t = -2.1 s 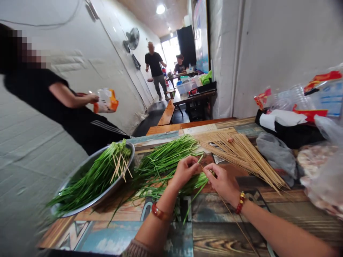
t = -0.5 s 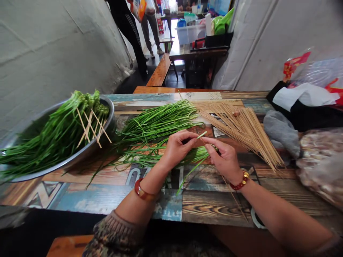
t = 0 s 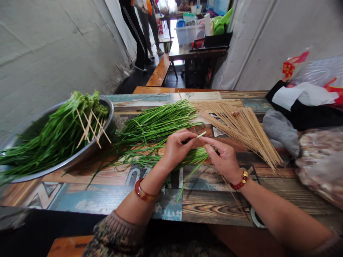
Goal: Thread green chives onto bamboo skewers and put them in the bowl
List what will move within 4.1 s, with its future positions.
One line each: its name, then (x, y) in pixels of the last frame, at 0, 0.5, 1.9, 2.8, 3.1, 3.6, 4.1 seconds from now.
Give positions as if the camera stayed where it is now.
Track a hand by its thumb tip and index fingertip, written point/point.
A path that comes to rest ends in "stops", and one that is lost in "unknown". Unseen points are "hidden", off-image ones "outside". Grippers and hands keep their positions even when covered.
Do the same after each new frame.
right hand: (206, 146)/(199, 139) (206, 147)/(199, 140) (206, 146)/(200, 140) (206, 146)/(200, 141) (206, 146)/(200, 141) (205, 146)/(201, 142) (204, 146)/(204, 134)

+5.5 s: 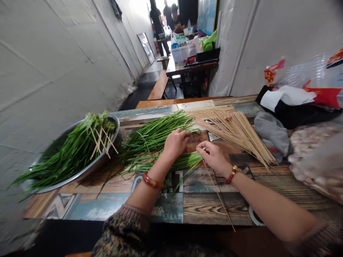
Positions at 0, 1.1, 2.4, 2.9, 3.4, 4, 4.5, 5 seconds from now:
single green chive: (190, 133) (192, 139) (194, 145) stops
left hand: (187, 138)/(189, 137) (192, 142)/(191, 142) (194, 148)/(195, 149) (194, 148)/(195, 148) (194, 148)/(195, 149) stops

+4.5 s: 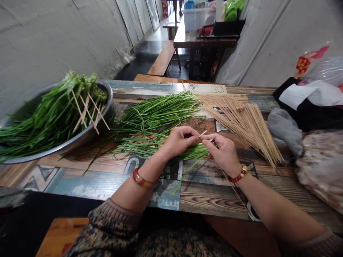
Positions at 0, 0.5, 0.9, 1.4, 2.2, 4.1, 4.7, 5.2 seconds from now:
bamboo skewer with green chives: (193, 151) (194, 152) (194, 152) (188, 137) (193, 138) (185, 135) (229, 147) (177, 175)
left hand: (202, 138)/(200, 141) (201, 137)/(200, 140) (203, 141)/(203, 146) (193, 127)/(190, 132) (210, 131)/(198, 139) (152, 177)/(161, 172) (110, 153)/(119, 149) (108, 156)/(121, 150)

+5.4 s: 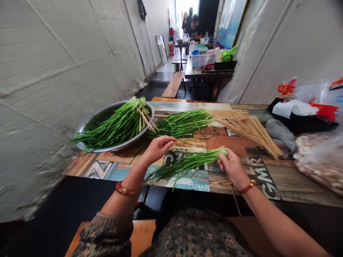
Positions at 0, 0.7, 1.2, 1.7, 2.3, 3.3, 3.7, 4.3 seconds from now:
bamboo skewer with green chives: (192, 162) (199, 158) (199, 150) (206, 148) (204, 150) (205, 149) stops
single green chive: (180, 141) (198, 140) (206, 129) (210, 131) stops
left hand: (174, 142)/(177, 142) (194, 140)/(194, 143) (206, 131)/(206, 133) (210, 132)/(209, 134) stops
right hand: (218, 153)/(220, 155) (221, 146)/(218, 148) (211, 135)/(211, 138) (216, 135)/(210, 134) stops

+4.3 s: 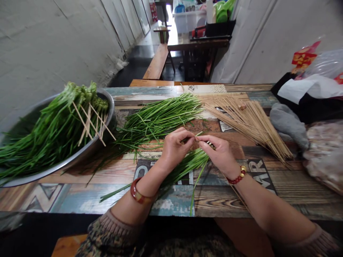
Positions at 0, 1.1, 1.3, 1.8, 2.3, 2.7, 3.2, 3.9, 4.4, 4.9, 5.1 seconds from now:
bamboo skewer with green chives: (190, 163) (192, 161) (192, 161) (192, 161) (193, 159) (194, 156) (192, 145) (179, 154) (181, 153) (187, 152) (187, 153)
single green chive: hidden hidden hidden hidden hidden hidden hidden (175, 117) (184, 125) (195, 129) (195, 133)
left hand: (193, 138)/(196, 142) (194, 139)/(196, 142) (194, 140)/(196, 142) (196, 141)/(199, 144) (199, 143)/(202, 146) (198, 144)/(201, 145) (202, 151)/(200, 145) (174, 117)/(175, 118) (178, 125)/(184, 121) (190, 132)/(193, 134) (191, 134)/(194, 135)
right hand: (200, 143)/(195, 140) (201, 143)/(198, 132) (201, 143)/(199, 129) (201, 142)/(201, 136) (204, 139)/(202, 139) (213, 134)/(202, 140) (201, 139)/(201, 137) (201, 137)/(199, 137) (201, 138)/(200, 138) (203, 138)/(201, 138) (203, 139)/(199, 137)

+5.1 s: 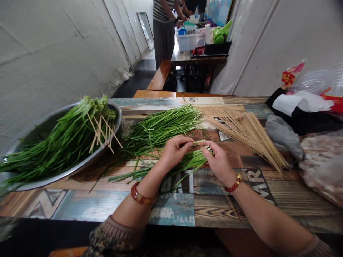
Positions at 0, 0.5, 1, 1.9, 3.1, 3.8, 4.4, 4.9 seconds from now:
bamboo skewer with green chives: (188, 161) (189, 163) (190, 163) (190, 164) (193, 163) (195, 158) (181, 159) (184, 160)
single green chive: (196, 142) (195, 142) (196, 142) (197, 143) (200, 148) hidden hidden hidden
left hand: (192, 143)/(194, 144) (192, 143)/(195, 144) (194, 144)/(196, 145) (194, 146)/(197, 147) (197, 150)/(201, 153) (194, 150)/(197, 151) (176, 129)/(177, 129) (174, 130)/(174, 130)
right hand: (203, 148)/(199, 145) (202, 150)/(197, 144) (202, 150)/(196, 145) (202, 151)/(197, 147) (202, 150)/(202, 147) (210, 144)/(200, 142) (202, 147)/(199, 146) (201, 146)/(199, 147)

